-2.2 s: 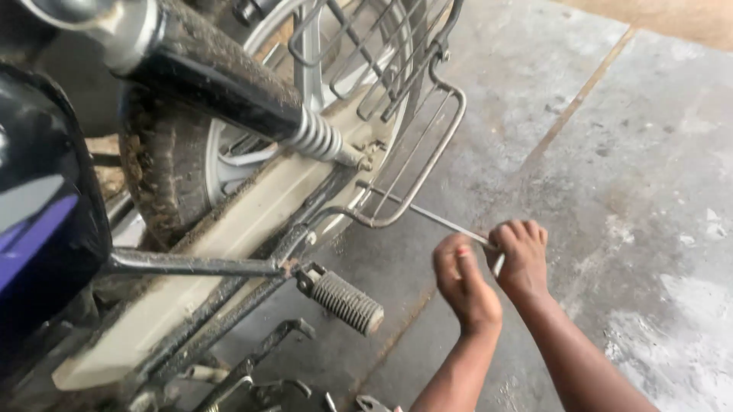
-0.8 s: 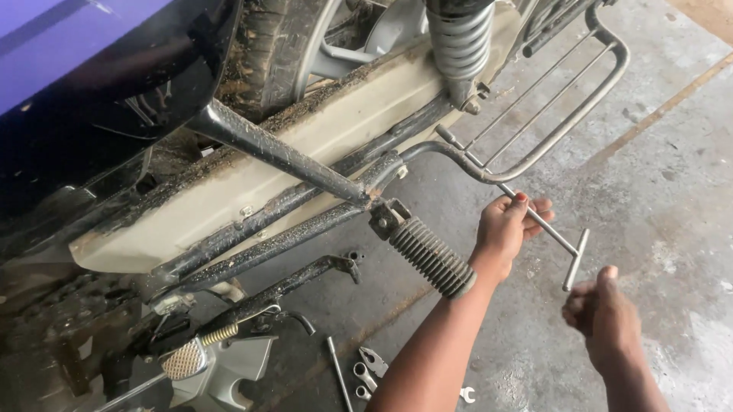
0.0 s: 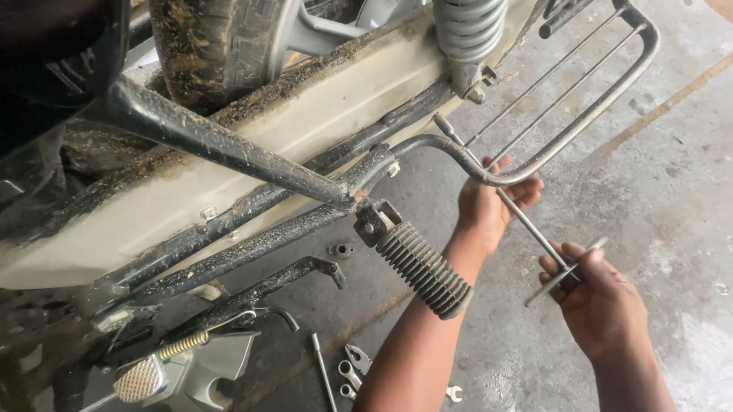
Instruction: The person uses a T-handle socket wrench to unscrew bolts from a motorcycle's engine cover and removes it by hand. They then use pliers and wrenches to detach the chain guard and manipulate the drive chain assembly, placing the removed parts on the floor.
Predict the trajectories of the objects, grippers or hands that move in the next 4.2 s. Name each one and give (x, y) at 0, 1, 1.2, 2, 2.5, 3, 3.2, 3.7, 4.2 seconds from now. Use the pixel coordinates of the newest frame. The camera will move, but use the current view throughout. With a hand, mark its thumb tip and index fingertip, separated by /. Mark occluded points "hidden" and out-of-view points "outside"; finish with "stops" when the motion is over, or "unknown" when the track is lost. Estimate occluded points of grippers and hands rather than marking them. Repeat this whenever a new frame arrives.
T-handle socket wrench: (512, 206) (538, 290) (550, 299) (333, 379) (332, 357) (318, 357) stops
left hand: (489, 159)/(501, 155) (378, 268)/(373, 262) (392, 272)/(386, 256) (294, 345)/(293, 301) (290, 312)/(302, 289) (313, 352)/(332, 332) (321, 356)/(337, 339) (316, 360)/(336, 336) (316, 356)/(339, 327)
right hand: (604, 255)/(561, 251) (579, 273)/(570, 259) (595, 282)/(596, 252) outside outside outside outside outside outside

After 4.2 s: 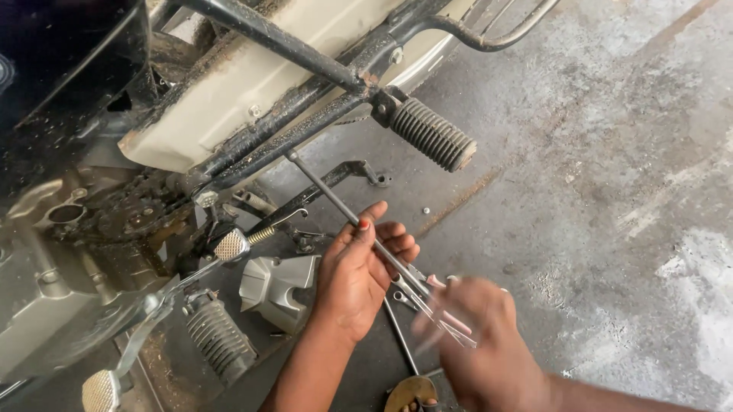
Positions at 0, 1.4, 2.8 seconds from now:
T-handle socket wrench: (366, 232) (405, 219) (408, 237)
left hand: (367, 223)/(385, 207) (286, 143)/(297, 142) (361, 224)/(356, 187)
right hand: (436, 329)/(435, 307) (477, 276)/(466, 241) (494, 300)/(478, 294)

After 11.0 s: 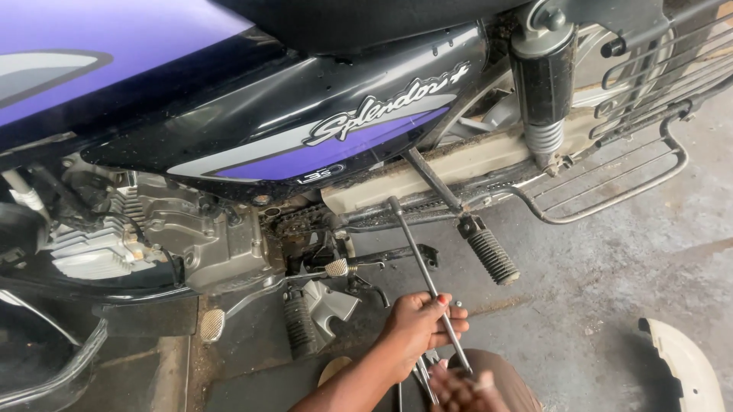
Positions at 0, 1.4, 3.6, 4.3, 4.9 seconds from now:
T-handle socket wrench: (429, 284) (417, 287) (594, 357) (629, 257) (604, 255)
left hand: (443, 296)/(453, 304) (424, 289)/(434, 293) (645, 397)/(638, 394) (632, 268)/(618, 235) outside/(688, 334)
right hand: (485, 380)/(449, 367) outside/(473, 393) outside (664, 293)/(643, 295) (657, 300)/(640, 292)

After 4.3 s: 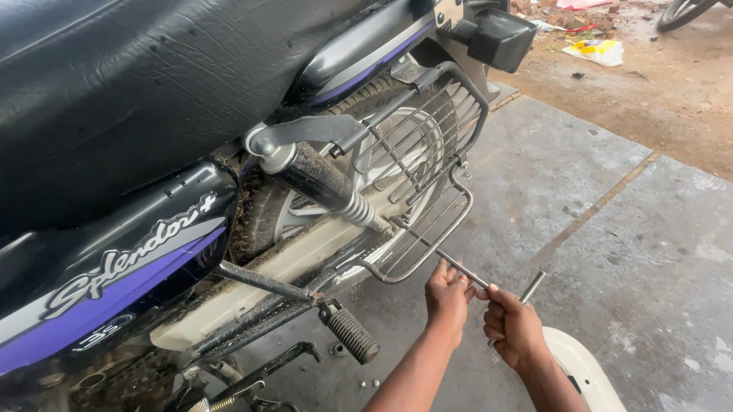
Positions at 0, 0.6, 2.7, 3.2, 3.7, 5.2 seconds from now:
T-handle socket wrench: (460, 269) (445, 272) (445, 289) (470, 349) (509, 395) (501, 384)
left hand: (462, 280)/(447, 254) (547, 300)/(523, 314) (454, 286)/(459, 286) (487, 364)/(489, 368) (414, 301)/(408, 313) (395, 277)/(389, 296)

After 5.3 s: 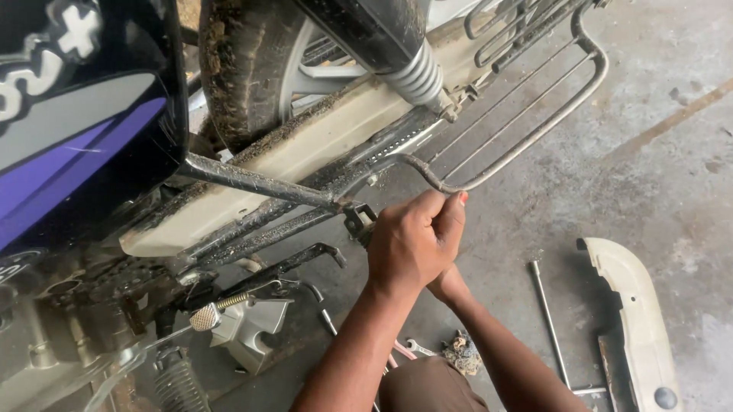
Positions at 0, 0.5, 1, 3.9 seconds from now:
dirty cleaning rag: (463, 354) (461, 368) hidden (560, 60)
left hand: (461, 194)/(440, 219) (453, 184)/(432, 210) (552, 280)/(534, 242) unknown
right hand: (415, 263)/(418, 245) (466, 367)/(455, 350) (545, 266)/(501, 257) (474, 114)/(462, 91)

